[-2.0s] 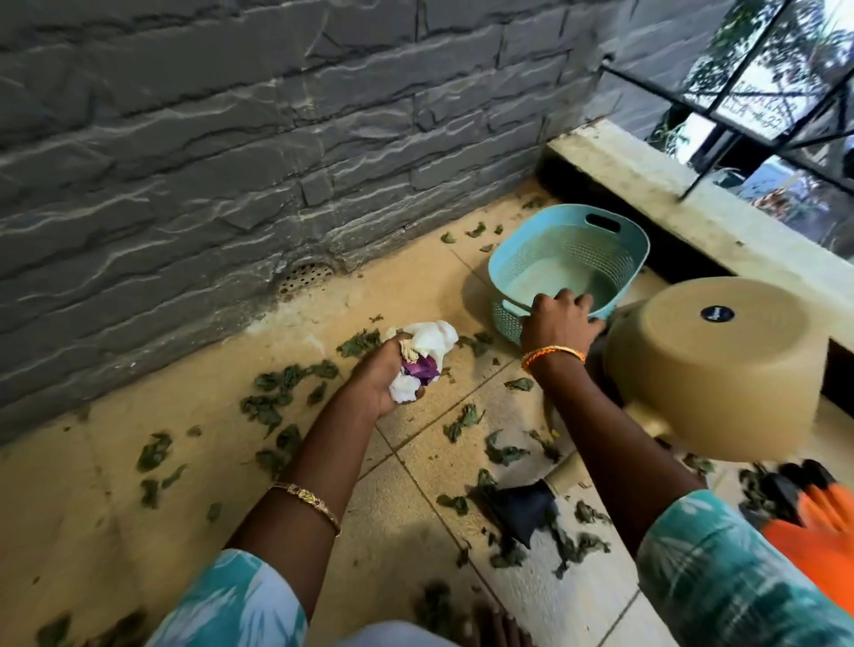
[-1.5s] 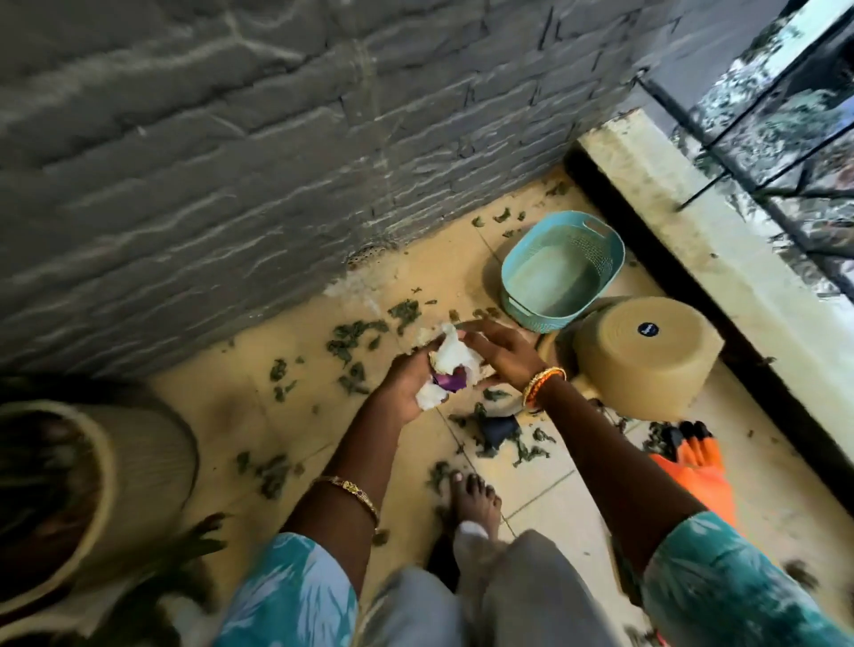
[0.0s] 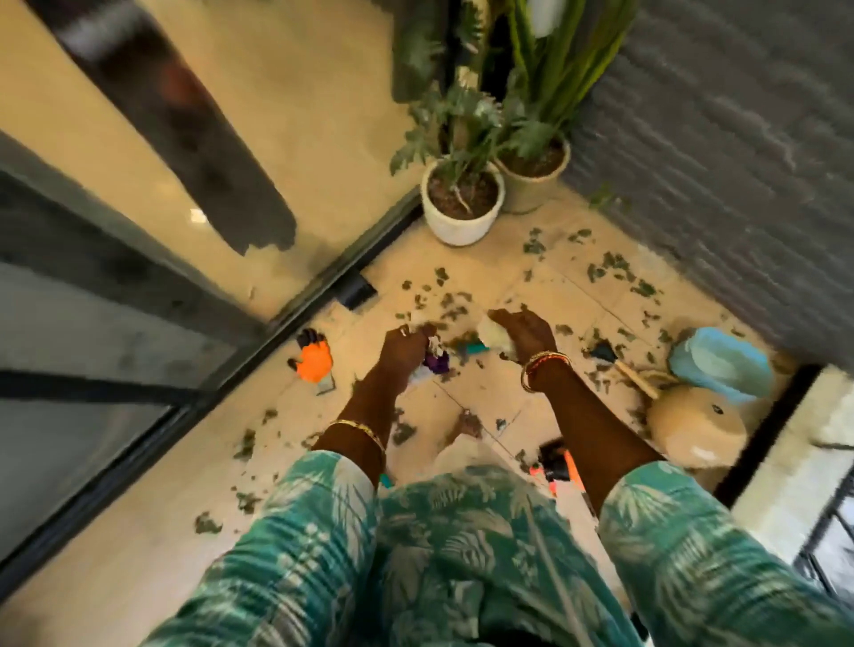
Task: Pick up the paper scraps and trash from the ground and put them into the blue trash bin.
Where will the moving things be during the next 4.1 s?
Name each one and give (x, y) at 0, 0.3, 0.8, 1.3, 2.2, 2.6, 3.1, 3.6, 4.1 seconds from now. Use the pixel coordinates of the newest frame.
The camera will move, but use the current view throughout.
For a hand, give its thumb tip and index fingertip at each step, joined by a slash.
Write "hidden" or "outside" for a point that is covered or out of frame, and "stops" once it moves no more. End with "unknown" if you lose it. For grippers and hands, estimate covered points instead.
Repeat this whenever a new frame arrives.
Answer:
crumpled purple wrappers and paper scraps: (434, 358) (302, 469) outside outside outside outside stops
crumpled white paper: (495, 334) (355, 385) (107, 584) outside outside stops
left hand: (426, 337)/(432, 345) (262, 460)/(264, 477) outside outside outside outside outside outside outside
right hand: (484, 310)/(495, 324) (319, 417)/(317, 411) outside outside outside outside outside outside outside

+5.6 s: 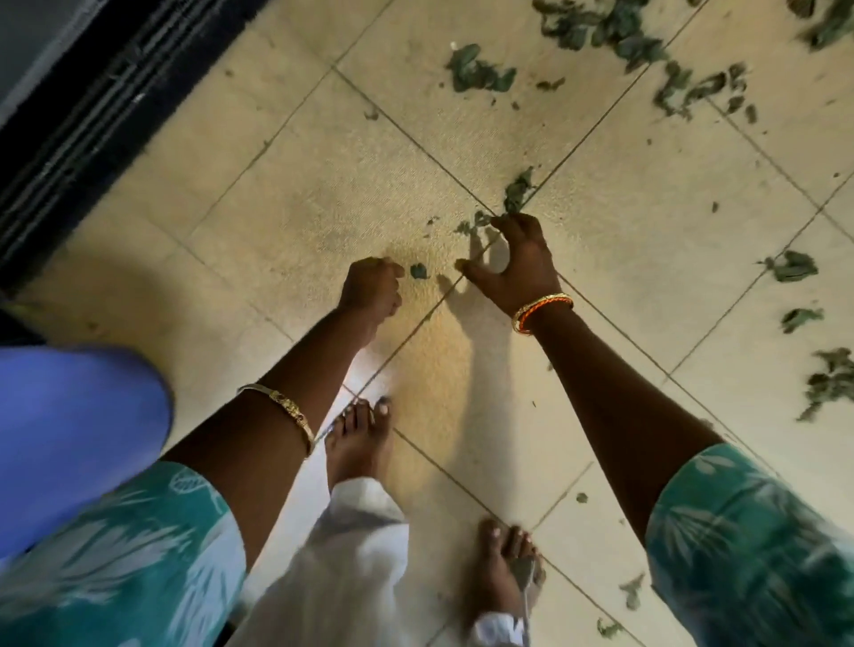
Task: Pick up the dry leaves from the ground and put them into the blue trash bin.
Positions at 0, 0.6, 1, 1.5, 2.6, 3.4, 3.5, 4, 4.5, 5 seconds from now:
bunch of dry green leaves: hidden hidden hidden (483, 188) (576, 293) (577, 359) (589, 377) (633, 417) (631, 398) (640, 438)
left hand: (387, 271)/(402, 274) (396, 163)/(401, 181) (428, 144)/(442, 169) (485, 162)/(489, 172) (598, 275)/(599, 297) (609, 347)/(598, 365) (624, 362)/(615, 387) (667, 412)/(654, 423) (663, 392)/(650, 405) (689, 424)/(665, 453)
right hand: (458, 267)/(492, 225) (432, 251)/(431, 241) (473, 201)/(489, 172) (537, 163)/(536, 155) (600, 289)/(608, 283) (619, 391)/(625, 381) (632, 403)/(645, 391) (679, 452)/(688, 431) (668, 449)/(674, 432) (654, 452)/(674, 432)

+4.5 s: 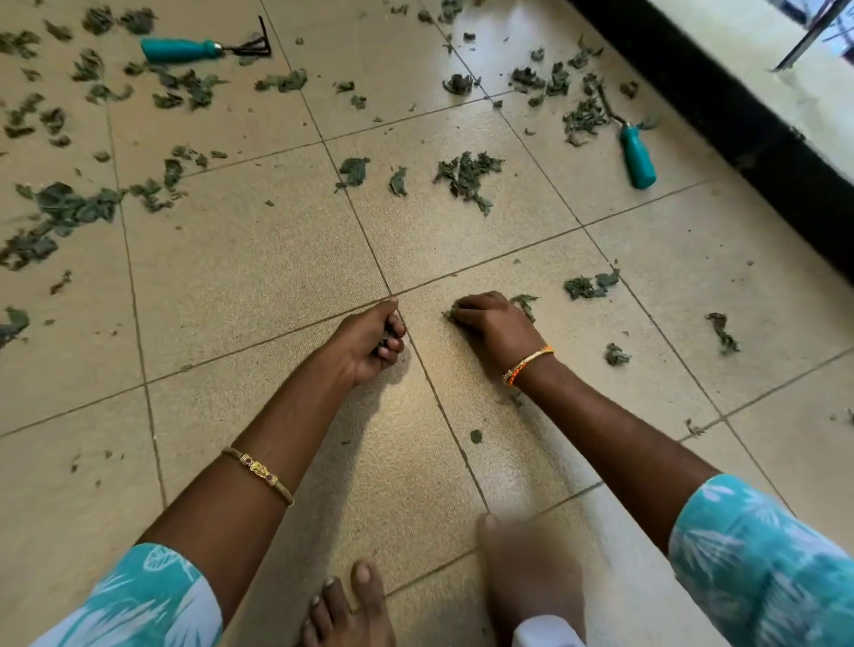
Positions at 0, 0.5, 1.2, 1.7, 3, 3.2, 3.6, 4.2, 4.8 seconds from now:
bunch of dry green leaves: (387, 335) (421, 345) (436, 341) (484, 347) (496, 349) (499, 353) (497, 348) (625, 399) (653, 391)
left hand: (396, 304)/(394, 321) (425, 295)/(443, 329) (454, 313)/(459, 324) (505, 305)/(517, 331) (511, 316)/(528, 333) (515, 318)/(523, 337) (509, 314)/(518, 333) (652, 367)/(655, 391) (692, 370)/(676, 375)
right hand: (463, 321)/(452, 309) (436, 338)/(423, 312) (517, 340)/(507, 326) (505, 328)/(501, 298) (518, 337)/(515, 306) (564, 336)/(562, 316) (611, 376)/(603, 357) (652, 388)/(657, 347) (821, 424)/(847, 406)

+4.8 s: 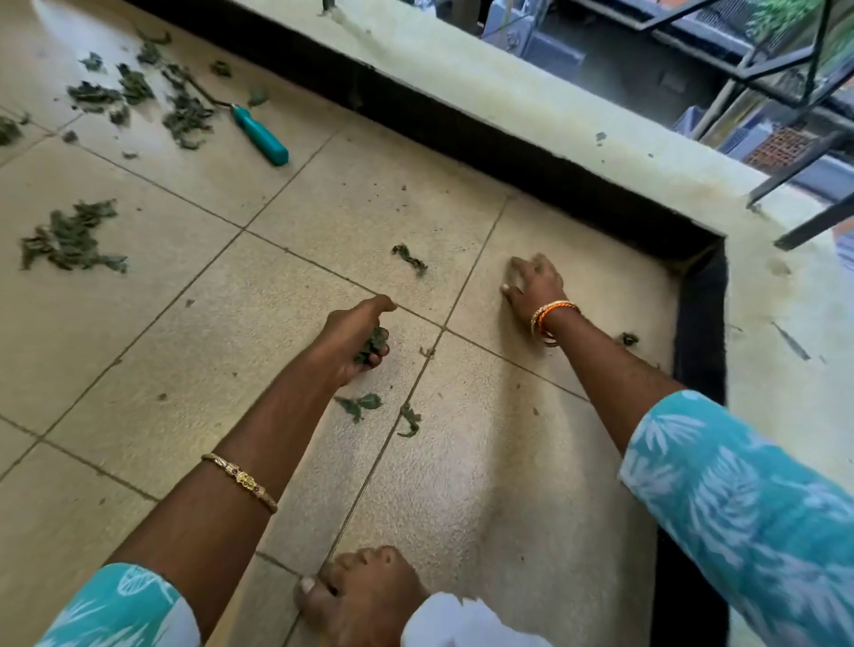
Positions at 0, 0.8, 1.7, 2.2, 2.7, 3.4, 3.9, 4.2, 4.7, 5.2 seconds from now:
bunch of dry green leaves: (374, 345) (439, 355) (421, 350) (347, 325) (297, 351) (274, 404) (252, 411) (256, 396) (329, 361) (263, 366)
left hand: (391, 308)/(380, 322) (453, 322)/(463, 338) (440, 326)/(452, 333) (349, 302)/(351, 309) (311, 312)/(328, 326) (298, 353)/(281, 370) (275, 352)/(266, 376) (276, 349)/(294, 362) (332, 326)/(339, 341) (286, 342)/(290, 338)
right hand: (507, 284)/(515, 260) (459, 324)/(465, 315) (506, 307)/(507, 295) (424, 281)/(404, 245) (406, 264)/(385, 275) (389, 428)/(395, 376) (325, 397)/(323, 388) (330, 349)/(320, 346) (406, 323)/(386, 309) (395, 363)/(389, 360)

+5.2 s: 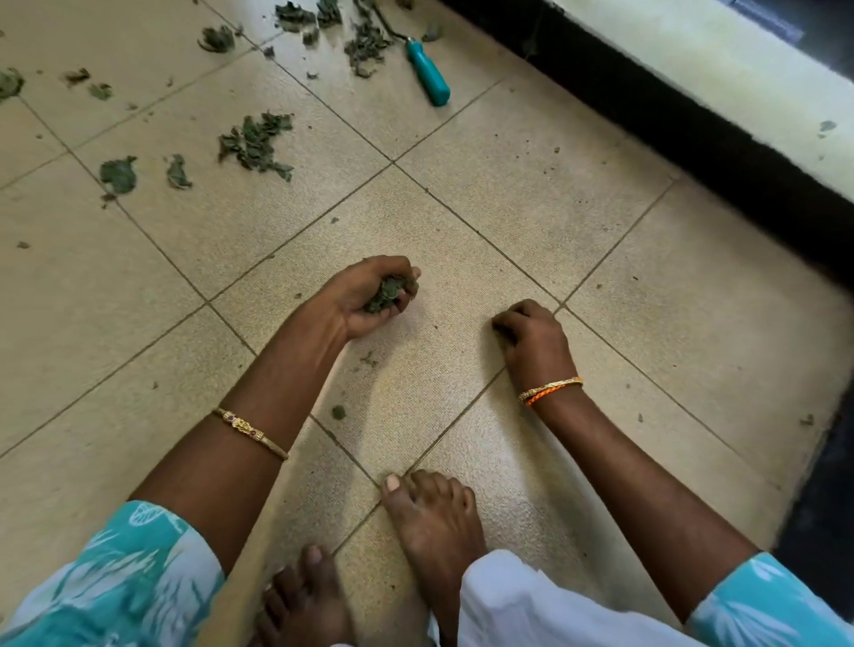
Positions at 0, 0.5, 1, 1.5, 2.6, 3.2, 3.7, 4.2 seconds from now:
bunch of dry green leaves: (386, 293) (311, 334) (235, 359) (233, 363) (146, 189) (141, 172) (154, 187) (110, 229)
left hand: (410, 277)/(415, 274) (345, 272)/(347, 304) (258, 310)/(248, 331) (252, 316)/(252, 337) (144, 125)/(151, 146) (154, 146)/(147, 144) (133, 145)/(163, 175) (117, 196)/(118, 199)
right hand: (502, 326)/(496, 322) (365, 295)/(374, 285) (344, 372)/(360, 356) (339, 428)/(326, 430) (146, 132)/(137, 112) (220, 150)/(221, 136) (143, 168)/(138, 156) (173, 194)/(164, 165)

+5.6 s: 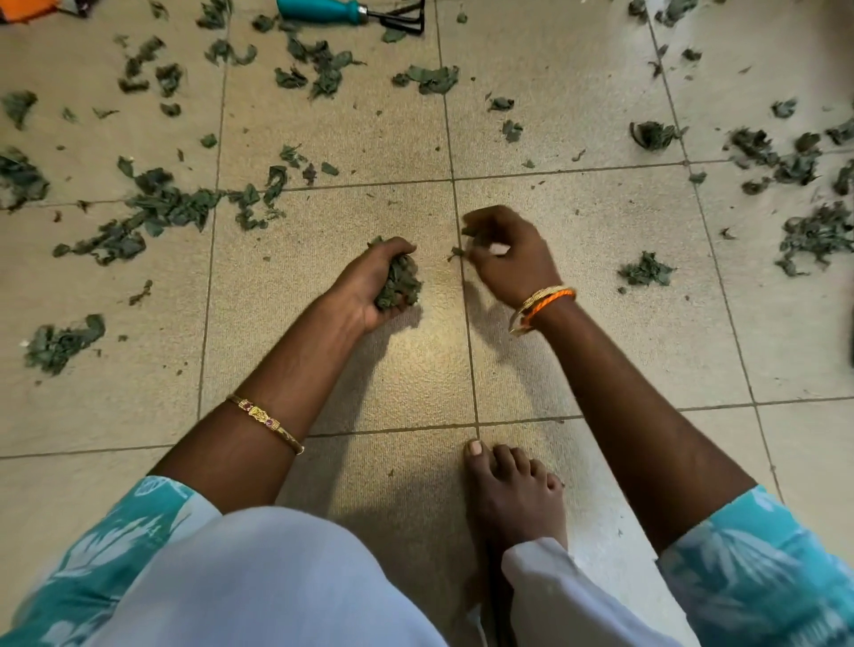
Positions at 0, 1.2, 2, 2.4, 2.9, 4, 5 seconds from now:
bunch of dry green leaves: (398, 283) (450, 319) (392, 285) (531, 314) (557, 298) (680, 258) (762, 272)
left hand: (413, 249)/(409, 261) (471, 262)/(484, 289) (414, 246)/(422, 260) (579, 284)/(572, 302) (596, 280)/(590, 279) (717, 247)/(731, 249) (809, 240)/(812, 257)
right hand: (469, 249)/(467, 220) (465, 289)/(472, 255) (492, 295)/(485, 289) (557, 306)/(593, 283) (590, 301)/(614, 258) (777, 270)/(793, 236) (805, 266)/(805, 245)

